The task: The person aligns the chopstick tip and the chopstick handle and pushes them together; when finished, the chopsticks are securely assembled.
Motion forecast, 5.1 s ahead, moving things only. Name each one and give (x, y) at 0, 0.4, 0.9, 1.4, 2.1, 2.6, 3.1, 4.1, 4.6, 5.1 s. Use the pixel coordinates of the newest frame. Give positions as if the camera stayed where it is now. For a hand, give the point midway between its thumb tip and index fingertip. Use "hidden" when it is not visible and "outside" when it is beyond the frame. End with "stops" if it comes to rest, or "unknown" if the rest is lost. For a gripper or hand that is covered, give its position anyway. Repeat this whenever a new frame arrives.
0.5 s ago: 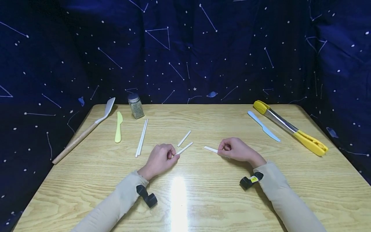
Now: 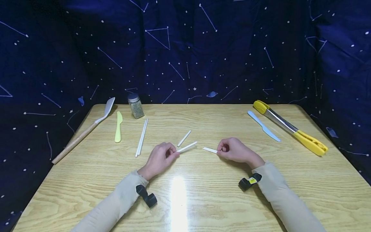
white chopstick handle: (187, 147) (187, 147) (185, 145) (187, 141) (191, 144) (192, 145) (193, 145) (194, 151) (197, 153) (195, 166)
white chopstick tip: (214, 151) (215, 149) (217, 142) (222, 137) (220, 137) (219, 138) (219, 139) (219, 141) (220, 142) (216, 145)
left hand: (181, 154) (181, 150) (179, 148) (180, 146) (183, 148) (184, 150) (184, 149) (186, 157) (189, 161) (195, 168)
right hand: (222, 153) (221, 151) (222, 143) (223, 138) (222, 137) (222, 139) (221, 139) (221, 143) (222, 144) (218, 146)

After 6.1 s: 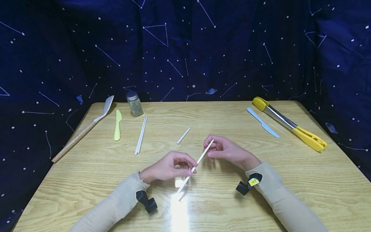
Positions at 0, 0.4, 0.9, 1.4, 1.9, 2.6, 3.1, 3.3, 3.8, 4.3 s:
white chopstick handle: (187, 180) (180, 169) (165, 150) (158, 147) (155, 145) stops
white chopstick tip: (205, 152) (195, 144) (167, 124) (159, 122) (157, 124) stops
left hand: (198, 169) (190, 160) (170, 145) (164, 141) (162, 139) (161, 140) (162, 134) (169, 136) (184, 143) (183, 141)
right hand: (210, 152) (213, 147) (216, 146) (217, 144) (218, 144) (219, 143) (220, 142) (220, 142) (219, 147) (217, 150)

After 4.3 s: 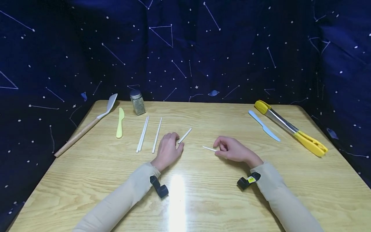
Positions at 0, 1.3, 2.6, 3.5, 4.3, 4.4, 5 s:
white chopstick handle: (185, 135) (194, 139) (200, 142) (203, 144) (205, 165) (205, 165) (193, 153)
white chopstick tip: (214, 150) (230, 130) (227, 132) (229, 132) (223, 134) (223, 134) (203, 124)
left hand: (184, 141) (188, 141) (192, 147) (196, 152) (212, 164) (212, 165) (200, 153)
right hand: (218, 151) (230, 132) (228, 136) (228, 136) (222, 140) (220, 140) (217, 141)

